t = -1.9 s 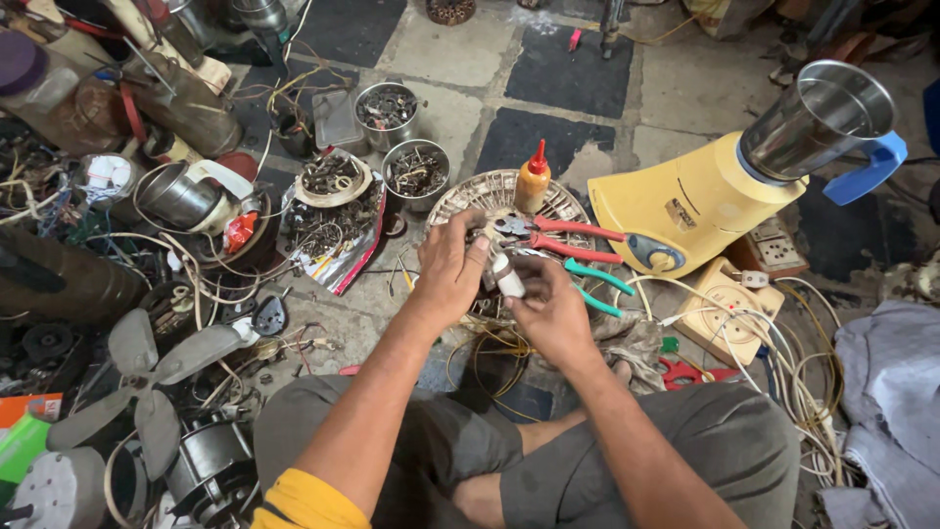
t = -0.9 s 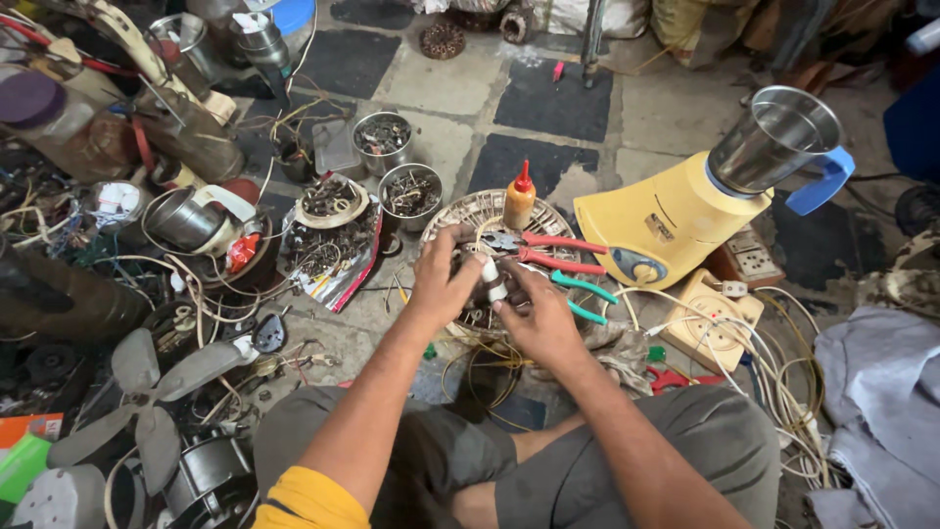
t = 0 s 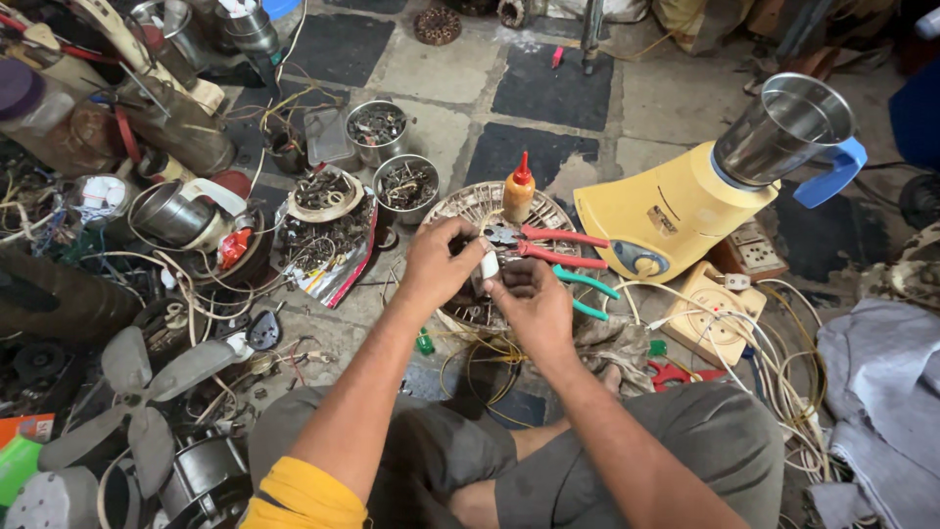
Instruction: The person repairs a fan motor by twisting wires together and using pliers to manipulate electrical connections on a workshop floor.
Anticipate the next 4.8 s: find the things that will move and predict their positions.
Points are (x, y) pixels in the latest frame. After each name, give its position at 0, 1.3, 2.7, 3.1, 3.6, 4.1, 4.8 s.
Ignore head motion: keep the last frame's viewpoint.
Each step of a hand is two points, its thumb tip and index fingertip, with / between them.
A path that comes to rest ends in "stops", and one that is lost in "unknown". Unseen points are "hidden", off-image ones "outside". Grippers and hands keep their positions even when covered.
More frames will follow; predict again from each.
fan motor with white capacitor and wires: (477, 263) (481, 265) (478, 273) (480, 266) (469, 273) (457, 276) (450, 280)
left hand: (483, 245)/(474, 235) (482, 245)/(472, 236) (486, 250)/(468, 237) (486, 246)/(469, 234) (487, 276)/(443, 233) (476, 289)/(417, 259) (454, 292)/(416, 251)
right hand: (489, 286)/(508, 270) (502, 271)/(506, 273) (503, 258)/(488, 259) (516, 266)/(505, 269) (502, 295)/(499, 290) (527, 320)/(523, 317) (519, 346)/(519, 331)

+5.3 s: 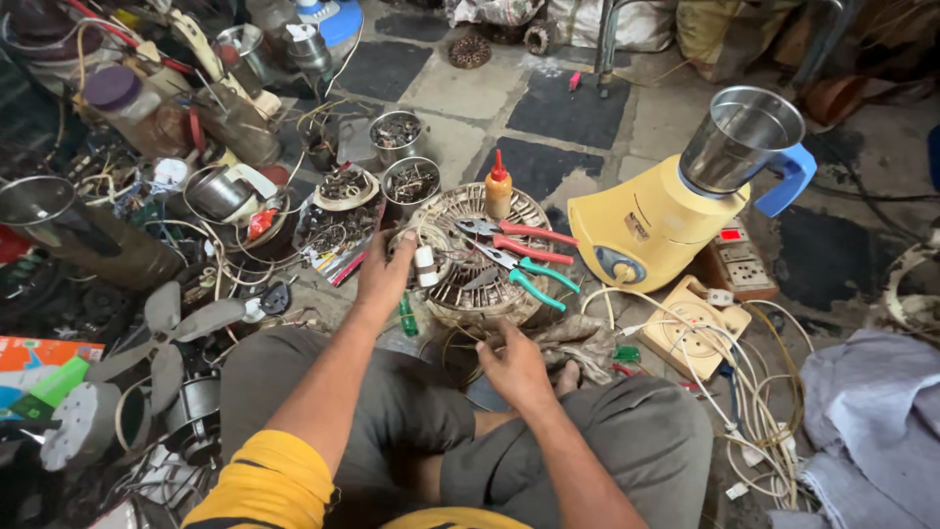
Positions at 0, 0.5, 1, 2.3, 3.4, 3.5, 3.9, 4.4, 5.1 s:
fan motor with white capacitor and wires: (416, 259) (406, 261) (395, 260) (380, 239) (388, 239) (391, 242) (392, 243) (401, 240) (391, 239)
left hand: (409, 236)/(402, 233) (386, 238)/(392, 237) (357, 239)/(361, 241) (371, 202)/(366, 199) (363, 214)/(369, 185) (370, 217)/(375, 194) (392, 238)/(395, 213) (397, 242)/(396, 222) (397, 242)/(396, 223)
right hand: (481, 347)/(492, 326) (459, 326)/(464, 299) (427, 304)/(428, 281) (431, 259)/(440, 241) (436, 248)/(439, 248) (435, 246)/(439, 246) (403, 243)/(407, 233) (429, 249)/(433, 245) (409, 247)/(412, 230)

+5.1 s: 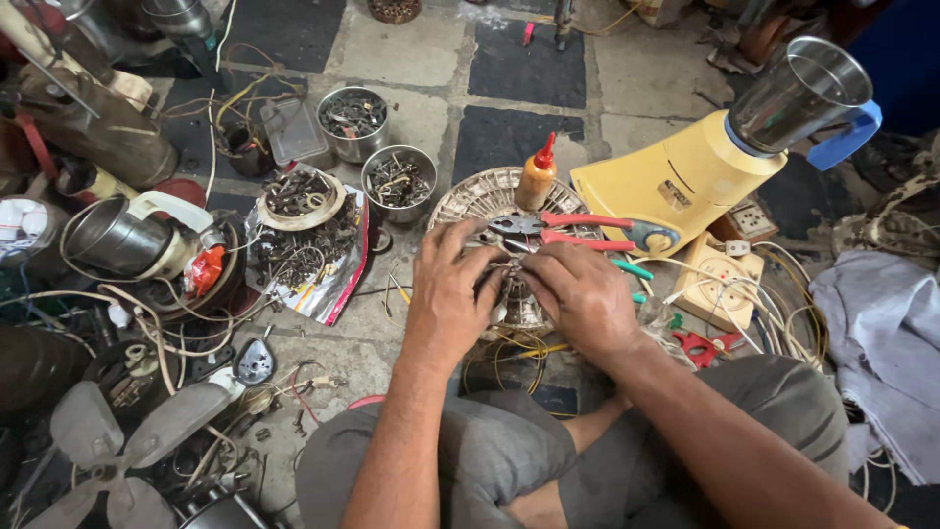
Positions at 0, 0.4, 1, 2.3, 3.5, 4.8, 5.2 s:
fan motor with white capacitor and wires: (496, 275) (496, 276) (499, 276) (474, 276) (483, 285) stops
left hand: (500, 275)/(498, 253) (498, 277)/(496, 250) (497, 280)/(495, 255) (471, 248)/(455, 230) (489, 240)/(486, 230) (499, 246)/(497, 235) (501, 246)/(500, 236)
right hand: (525, 280)/(529, 261) (522, 281)/(524, 264) (528, 277)/(536, 261) (546, 262)/(539, 262) (514, 241)/(514, 227) (529, 236)/(522, 209) (526, 247)/(514, 227)

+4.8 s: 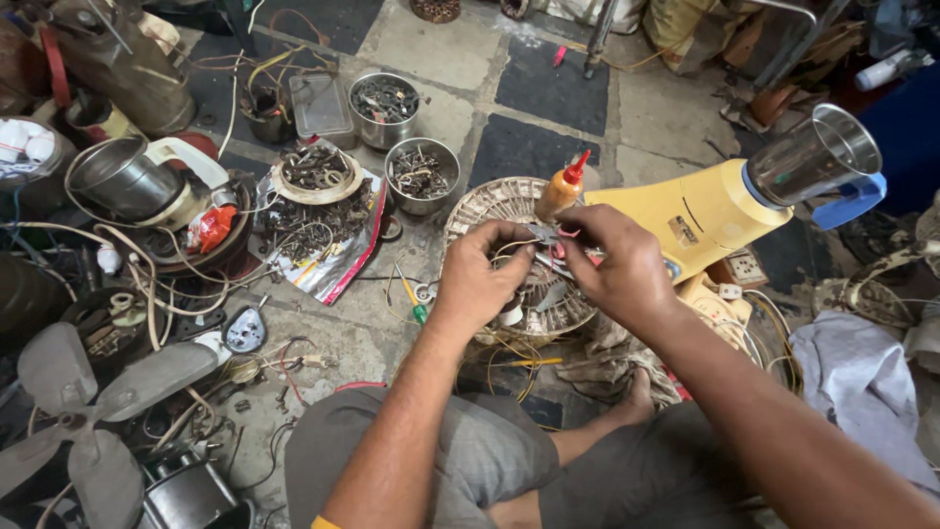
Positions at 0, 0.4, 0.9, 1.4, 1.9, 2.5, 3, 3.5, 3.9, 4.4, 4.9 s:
right hand: (562, 246)/(560, 219) (558, 256)/(551, 234) (563, 256)/(564, 244) (552, 244)/(544, 251) (567, 250)/(573, 237) (561, 240)/(554, 222) (553, 249)/(558, 239) (550, 243)/(548, 244) (555, 237)/(553, 244) (546, 253)/(549, 234) (560, 253)/(565, 242)

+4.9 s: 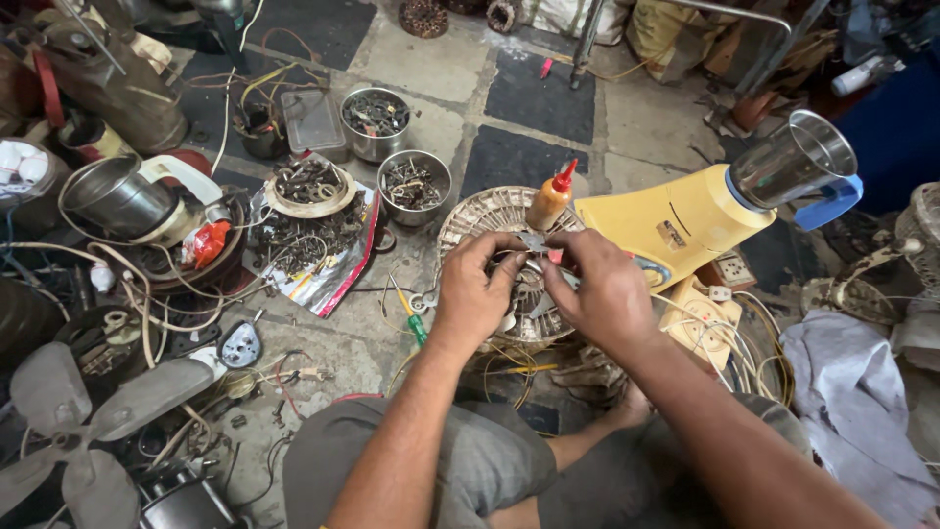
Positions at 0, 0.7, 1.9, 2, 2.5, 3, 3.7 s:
fan motor with white capacitor and wires: (502, 297) (501, 299) (475, 268) (479, 273) (476, 286) (501, 284) (493, 287)
left hand: (520, 256)/(516, 246) (519, 259)/(517, 248) (490, 301)/(454, 279) (497, 312)/(463, 294) (511, 327)/(470, 319) (518, 331)/(480, 319) (358, 321)/(352, 305)
right hand: (550, 263)/(554, 253) (549, 272)/(557, 261) (535, 269)/(519, 221) (541, 271)/(515, 223) (544, 265)/(521, 235) (643, 321)/(635, 304) (495, 374)/(519, 359)

